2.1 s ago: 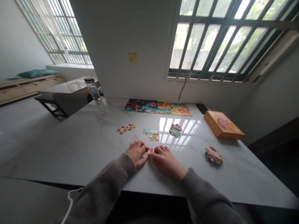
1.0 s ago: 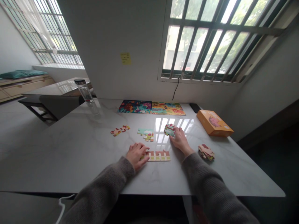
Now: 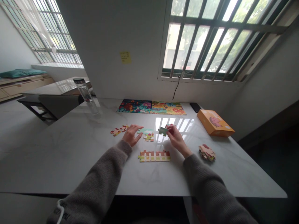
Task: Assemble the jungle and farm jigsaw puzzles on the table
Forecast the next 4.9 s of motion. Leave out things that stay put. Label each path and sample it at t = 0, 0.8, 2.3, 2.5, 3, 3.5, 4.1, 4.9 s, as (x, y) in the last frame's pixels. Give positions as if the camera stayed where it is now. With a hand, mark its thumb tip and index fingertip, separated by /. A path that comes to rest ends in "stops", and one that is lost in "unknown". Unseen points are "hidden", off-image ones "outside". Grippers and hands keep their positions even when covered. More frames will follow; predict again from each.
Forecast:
mint green sky puzzle piece: (163, 131) (141, 131) (137, 133) (137, 133) (139, 133) (140, 133) (138, 130) (139, 129)
left hand: (142, 132)/(144, 128) (139, 135)/(141, 127) (137, 134)/(139, 131) (137, 135)/(139, 132) (142, 140)/(145, 134) (141, 139)/(143, 134) (139, 137)/(140, 132) (141, 138)/(145, 133)
right hand: (166, 131)/(167, 130) (154, 133)/(153, 132) (152, 143)/(149, 137) (152, 143)/(149, 137) unknown

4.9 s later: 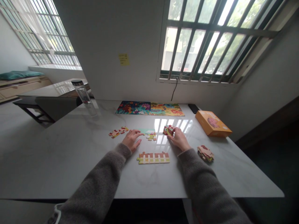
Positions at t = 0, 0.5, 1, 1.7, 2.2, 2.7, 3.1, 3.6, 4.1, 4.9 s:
brown and lime puzzle piece: (169, 131) (159, 134) (148, 138) (146, 139) (144, 144) (132, 157) (134, 158) stops
left hand: (140, 139)/(143, 135) (143, 141)/(146, 140) (150, 144)/(147, 136) (145, 144)/(148, 135) (144, 148)/(147, 139) (133, 162)/(136, 152) (131, 163)/(136, 153) (134, 163)/(136, 154) stops
right hand: (168, 135)/(172, 131) (161, 135)/(159, 128) (153, 136)/(157, 137) (154, 138)/(151, 133) (155, 142)/(150, 138) (152, 146)/(147, 145) (145, 168)/(137, 163) (144, 171)/(135, 162) (143, 171)/(135, 162) (169, 135)/(165, 129)

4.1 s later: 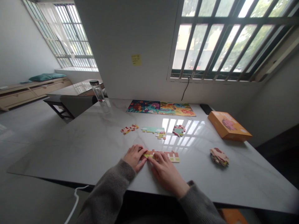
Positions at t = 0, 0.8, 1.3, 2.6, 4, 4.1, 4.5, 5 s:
green puzzle piece with red spots: (179, 130) (177, 129) (178, 130) (155, 135) (158, 141) (157, 141) (158, 139) (154, 138)
left hand: (145, 159)/(147, 151) (144, 158)/(147, 149) (144, 152)/(148, 146) (154, 140)/(153, 131) (155, 148)/(156, 139) (155, 146)/(156, 138) (152, 140)/(155, 135) (152, 144)/(153, 133)
right hand: (154, 168)/(146, 158) (179, 135)/(176, 129) (179, 132)/(179, 132) (163, 137)/(160, 130) (164, 142)/(158, 135) (162, 141)/(158, 136) (160, 141)/(161, 138) (160, 140)/(159, 138)

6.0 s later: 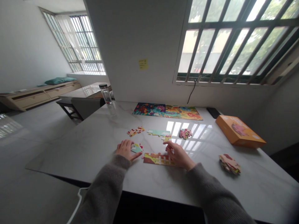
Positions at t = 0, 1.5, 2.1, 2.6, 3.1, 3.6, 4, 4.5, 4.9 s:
green puzzle piece with red spots: (136, 148) (147, 137) (140, 131) (144, 133) (146, 132) (149, 131) (152, 129) (152, 130) (154, 130)
red and yellow patterned puzzle piece: (132, 133) (131, 132) (122, 129) stops
red and yellow patterned puzzle piece: (140, 129) (140, 129) (132, 126) stops
left hand: (140, 152)/(134, 144) (141, 141)/(145, 135) (135, 134)/(135, 129) (138, 136)/(141, 131) (139, 136)/(142, 133) (144, 134)/(146, 131) (145, 132)/(147, 130) (146, 133)/(148, 132) (146, 135)/(149, 133)
right hand: (168, 148)/(163, 145) (168, 148)/(163, 146) (168, 149)/(163, 146) (164, 144)/(159, 143) (152, 141)/(149, 135) stops

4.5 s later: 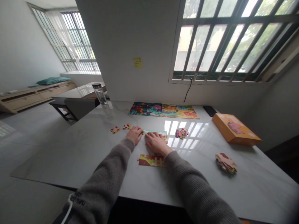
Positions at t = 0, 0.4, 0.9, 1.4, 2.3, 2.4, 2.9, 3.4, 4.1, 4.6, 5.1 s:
pink pig puzzle piece: (182, 133) (182, 133) (182, 133) (182, 133) (161, 144) (161, 144) (162, 142) (149, 142) (134, 157) (134, 159) (134, 160)
left hand: (141, 134)/(144, 133) (142, 135)/(145, 134) (142, 138)/(145, 134) (144, 138)/(147, 134) (159, 143)/(162, 135) (158, 142)/(161, 135) (158, 148)/(161, 138) (145, 147)/(148, 138) (129, 161)/(134, 152) (130, 163)/(134, 151) (132, 164)/(138, 162)
right hand: (147, 143)/(145, 136) (147, 143)/(145, 135) (163, 136)/(160, 131) (182, 137)/(184, 132) (163, 140)/(163, 132) (163, 140)/(162, 132) (165, 139)/(164, 133) (163, 144)/(159, 141) (152, 157)/(147, 156) (144, 171)/(136, 162) (142, 172)/(138, 160)

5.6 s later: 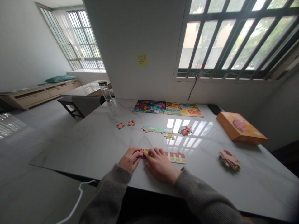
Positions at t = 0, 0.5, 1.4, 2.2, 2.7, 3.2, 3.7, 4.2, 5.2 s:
red barn roof puzzle piece: (186, 130) (186, 130) (186, 130) (162, 140) (162, 137) (161, 139) (161, 141) (161, 142) (137, 135)
left hand: (140, 156)/(143, 156) (140, 157)/(144, 157) (140, 156)/(143, 152) (158, 137)/(158, 132) (160, 141)/(157, 130) (158, 139)/(159, 134) (159, 140)/(160, 136) (160, 146)/(161, 136) (137, 138)/(139, 131)
right hand: (146, 164)/(143, 154) (148, 161)/(143, 154) (185, 133)/(187, 128) (164, 138)/(163, 136) (165, 137)/(165, 133) (163, 140)/(166, 136) (164, 139)/(167, 141) (163, 140)/(164, 138) (166, 140)/(164, 138)

